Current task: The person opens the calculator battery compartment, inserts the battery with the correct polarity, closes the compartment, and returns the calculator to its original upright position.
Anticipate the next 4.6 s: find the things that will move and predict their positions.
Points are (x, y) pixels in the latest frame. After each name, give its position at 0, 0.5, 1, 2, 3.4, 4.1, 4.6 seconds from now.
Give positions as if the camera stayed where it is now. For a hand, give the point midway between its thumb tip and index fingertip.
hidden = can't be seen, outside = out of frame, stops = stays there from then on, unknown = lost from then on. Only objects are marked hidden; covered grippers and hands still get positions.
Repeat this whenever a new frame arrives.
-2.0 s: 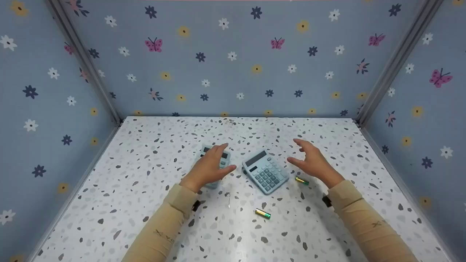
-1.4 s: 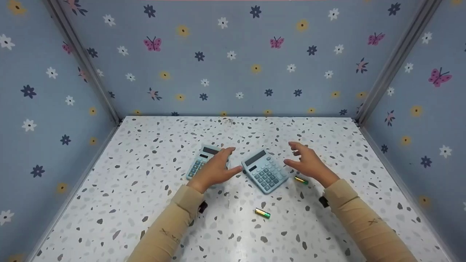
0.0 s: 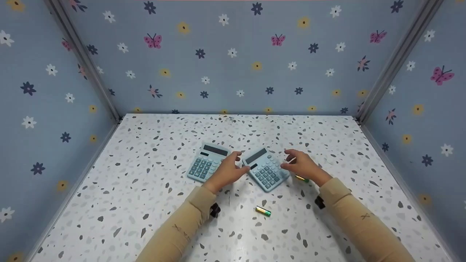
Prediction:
right hand: (277, 155) (275, 157) (272, 158) (271, 160) (271, 158) stops

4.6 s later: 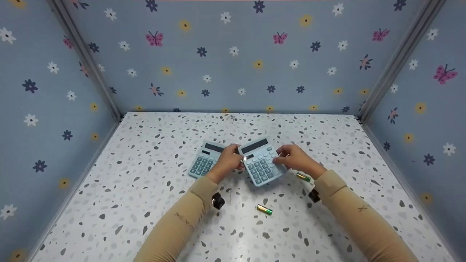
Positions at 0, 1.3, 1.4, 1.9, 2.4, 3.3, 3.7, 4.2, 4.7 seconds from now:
light blue calculator: (261, 162) (260, 178) (259, 179) (260, 175) (262, 168) (265, 161) stops
left hand: (238, 150) (242, 160) (242, 160) (244, 154) (243, 155) (243, 161) (245, 162) (245, 167) (243, 163)
right hand: (269, 155) (263, 156) (262, 158) (265, 156) (270, 149) (275, 146) (277, 147) (276, 149) (276, 145)

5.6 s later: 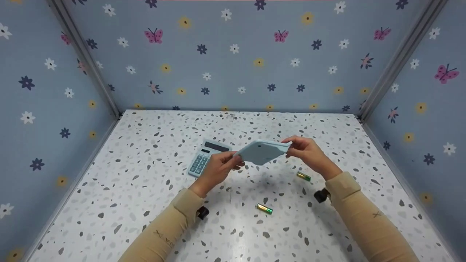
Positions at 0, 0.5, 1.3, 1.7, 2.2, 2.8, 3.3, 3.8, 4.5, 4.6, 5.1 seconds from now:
left hand: (238, 153) (237, 152) (243, 148) (246, 154) (247, 157) (244, 154) stops
right hand: (278, 145) (279, 141) (278, 142) (276, 144) (273, 144) (271, 141) (265, 146) stops

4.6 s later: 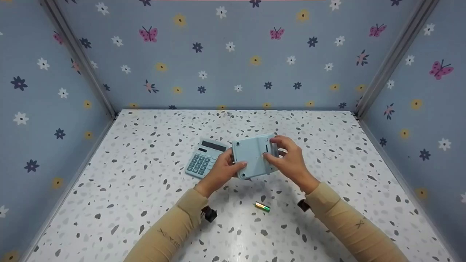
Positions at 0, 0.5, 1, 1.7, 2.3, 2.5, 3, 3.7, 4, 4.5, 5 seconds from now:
light blue battery cover: (269, 150) (269, 150) (270, 152) (269, 151) (269, 151) (269, 151) (273, 149) (280, 150) (283, 152) (286, 159) (284, 167)
right hand: (262, 144) (261, 146) (261, 148) (262, 149) (262, 148) (263, 147) (266, 144) (273, 145) (276, 147) (278, 154) (277, 163)

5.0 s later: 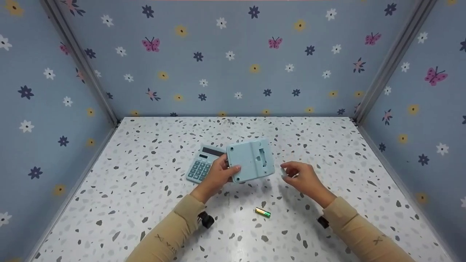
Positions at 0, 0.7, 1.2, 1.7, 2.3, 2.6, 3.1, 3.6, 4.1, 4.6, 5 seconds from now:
light blue battery cover: (284, 172) (282, 182) (282, 189) (281, 192) stops
right hand: (277, 169) (276, 178) (276, 185) (276, 189) (276, 189) (276, 187) (278, 181) (279, 177) (285, 172) (290, 168) (291, 168)

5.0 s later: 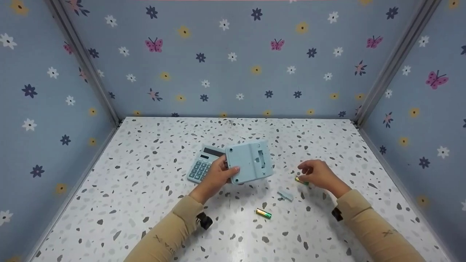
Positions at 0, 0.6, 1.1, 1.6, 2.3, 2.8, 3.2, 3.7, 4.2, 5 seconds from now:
green and gold battery: (301, 180) (301, 180) (300, 180) (299, 181) (298, 180) (300, 173) (299, 168) (298, 163) (297, 160) (294, 156)
right hand: (293, 170) (294, 174) (294, 177) (292, 179) (292, 178) (293, 171) (292, 167) (291, 161) (290, 158) (287, 154)

